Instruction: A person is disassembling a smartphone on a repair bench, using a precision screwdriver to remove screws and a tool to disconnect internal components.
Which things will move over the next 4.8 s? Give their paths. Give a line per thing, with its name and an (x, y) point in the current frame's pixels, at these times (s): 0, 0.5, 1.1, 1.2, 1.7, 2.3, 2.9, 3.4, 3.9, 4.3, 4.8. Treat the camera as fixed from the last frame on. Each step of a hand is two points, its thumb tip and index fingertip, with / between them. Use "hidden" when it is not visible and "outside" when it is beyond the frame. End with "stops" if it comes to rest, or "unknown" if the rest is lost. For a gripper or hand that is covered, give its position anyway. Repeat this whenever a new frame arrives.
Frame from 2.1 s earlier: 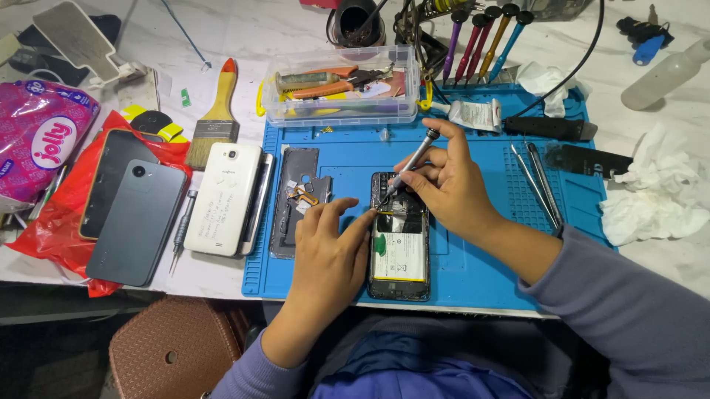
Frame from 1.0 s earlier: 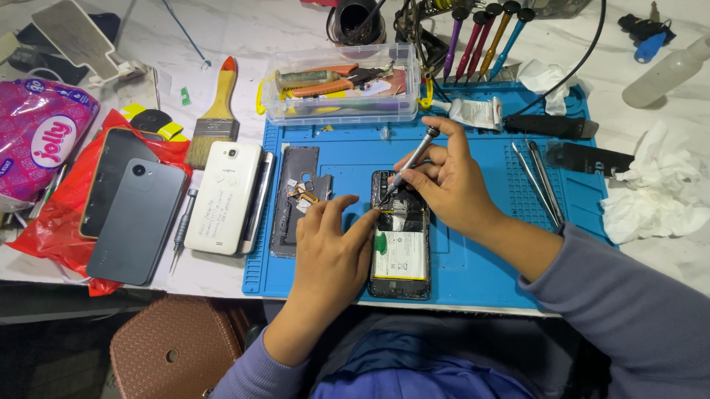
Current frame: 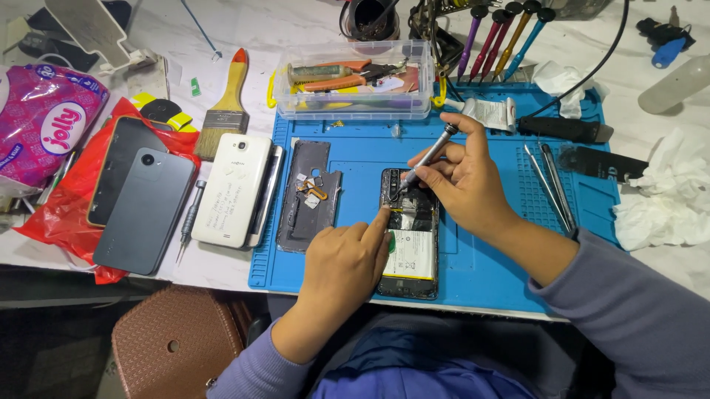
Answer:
silver precision screwdriver: (423, 165) (424, 166) (424, 167) (422, 169) (419, 173) (412, 182) (418, 176) (426, 168) stops
left hand: (384, 233)/(388, 213) (395, 240)/(390, 211) stops
right hand: (421, 168)/(442, 117) (420, 170)/(442, 119) (418, 173)/(441, 122) (417, 176)/(438, 124) (414, 183)/(433, 133) (410, 191)/(422, 146) (414, 186)/(433, 138) (423, 181)/(442, 130) stops

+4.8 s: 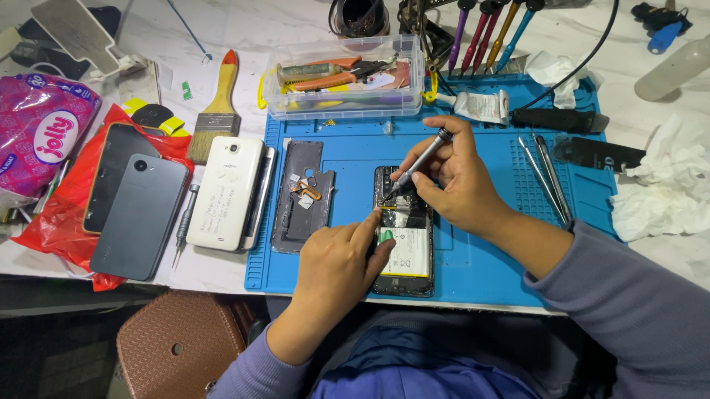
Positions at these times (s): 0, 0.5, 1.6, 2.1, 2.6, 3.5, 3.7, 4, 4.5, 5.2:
silver precision screwdriver: (417, 165) (404, 182) (418, 156) (416, 159) (417, 159) (416, 162) (414, 165) (398, 187) (391, 192) (391, 189)
right hand: (416, 179)/(428, 123) (403, 192)/(403, 145) (408, 166)/(421, 120) (410, 168)/(420, 123) (411, 167)/(421, 124) (411, 172)/(418, 123) (407, 176)/(412, 127) (390, 204)/(386, 164) (384, 207)/(375, 169) (390, 207)/(379, 169)

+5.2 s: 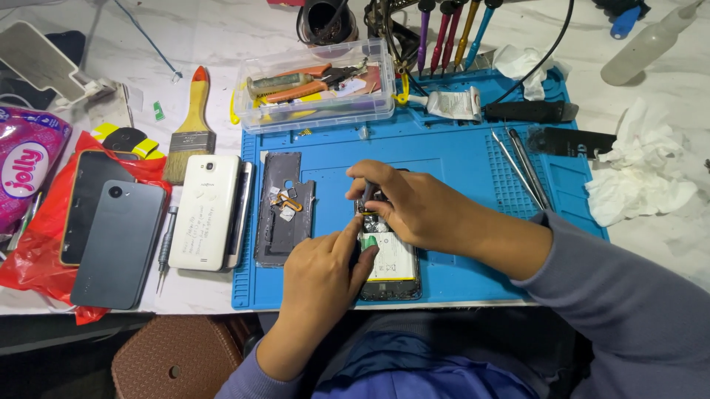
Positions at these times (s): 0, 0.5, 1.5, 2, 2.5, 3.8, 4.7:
silver precision screwdriver: (367, 194) (363, 193) (366, 190) (364, 195) (356, 208) (364, 200) (384, 181)
right hand: (369, 211)/(352, 175) (358, 209)/(355, 174) (357, 204)/(351, 165) (361, 207)/(345, 172) (347, 214)/(333, 188) (355, 210)/(347, 175) (374, 190)/(383, 148)

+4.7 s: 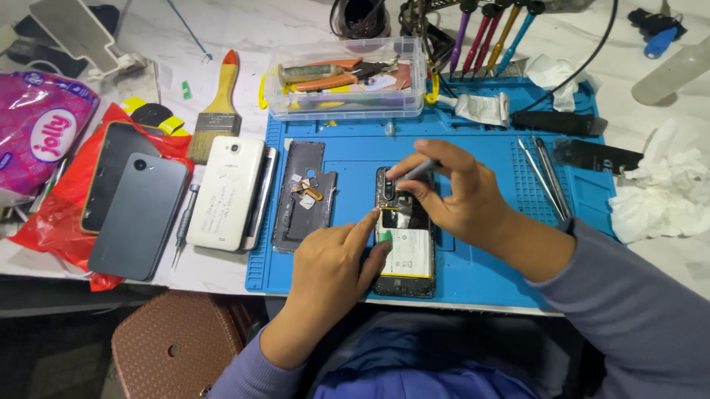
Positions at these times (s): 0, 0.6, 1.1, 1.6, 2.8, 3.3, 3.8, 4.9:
silver precision screwdriver: (412, 175) (406, 182) (406, 187) (406, 189) (453, 161) (472, 142) stops
left hand: (386, 241)/(378, 213) (272, 218)/(273, 215) (286, 226)/(284, 205) (284, 218)/(285, 213) (403, 176)/(401, 174) (411, 167)/(409, 164) (383, 157)/(385, 157) (408, 195)/(406, 193)
right hand: (400, 184)/(416, 142) (398, 190)/(410, 156) (399, 195)/(408, 162) (396, 198)/(405, 163) (434, 168)/(457, 126) (447, 152)/(484, 114) (449, 151)/(472, 108) (447, 153)/(479, 114)

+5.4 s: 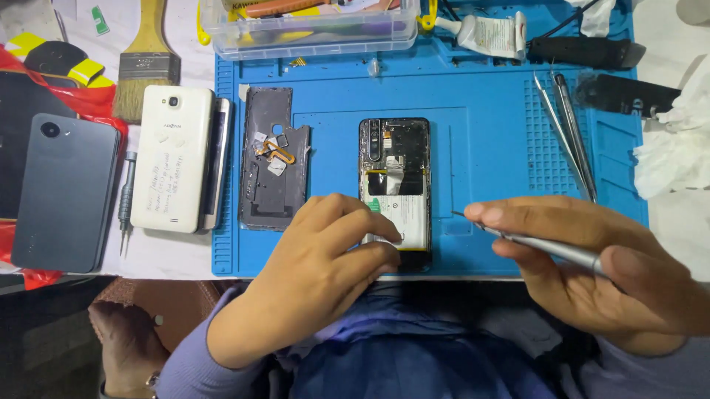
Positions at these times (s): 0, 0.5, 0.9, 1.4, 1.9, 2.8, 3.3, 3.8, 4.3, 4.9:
silver precision screwdriver: (537, 243) (510, 232) (517, 234) (517, 249) (475, 269) (461, 280) (437, 287) (445, 284) (447, 294) (438, 289)
left hand: (395, 257)/(390, 259) (414, 245)/(406, 253) (401, 234)/(412, 248) (385, 239)/(401, 236) (407, 259)/(399, 265) (400, 256)/(375, 278) (384, 273)/(377, 265) (203, 166)/(206, 158) (241, 187)/(236, 198) (252, 170)/(246, 183)
right hand: (543, 248)/(489, 214) (480, 243)/(550, 205) (487, 245)/(567, 201) (484, 255)/(567, 238) (463, 274)/(445, 260) (426, 278)/(429, 261) (452, 306)/(412, 273) (452, 294)/(419, 267) (420, 287)/(453, 326) (427, 298)/(451, 296)

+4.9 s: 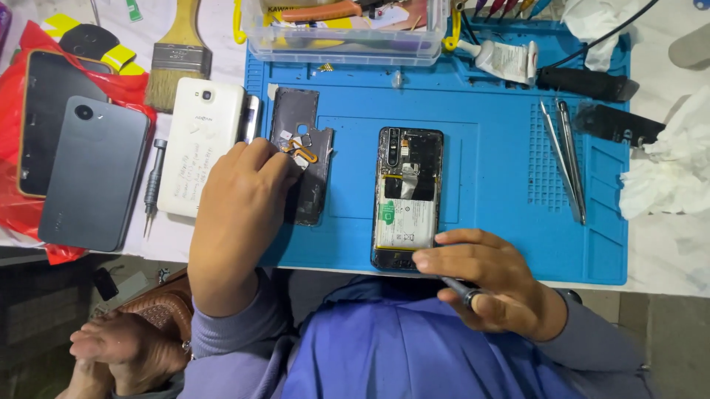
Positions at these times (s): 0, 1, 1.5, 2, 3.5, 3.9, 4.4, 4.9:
silver precision screwdriver: (457, 287) (505, 287) (515, 300) (518, 300) (518, 309) (504, 273) (484, 266) (473, 270)
left hand: (284, 168)/(279, 180) (420, 226)/(423, 239) (427, 239)/(429, 250) (424, 244)/(430, 253) (428, 250)/(431, 250) (392, 214)/(421, 233) (423, 246)/(418, 257) (423, 240)/(416, 251)
right hand: (442, 294)/(475, 293) (468, 286)/(488, 275) (475, 298)/(487, 286) (477, 299)/(498, 289) (476, 307)/(493, 285) (470, 275)/(552, 281) (461, 273)/(516, 271) (464, 271)/(498, 279)

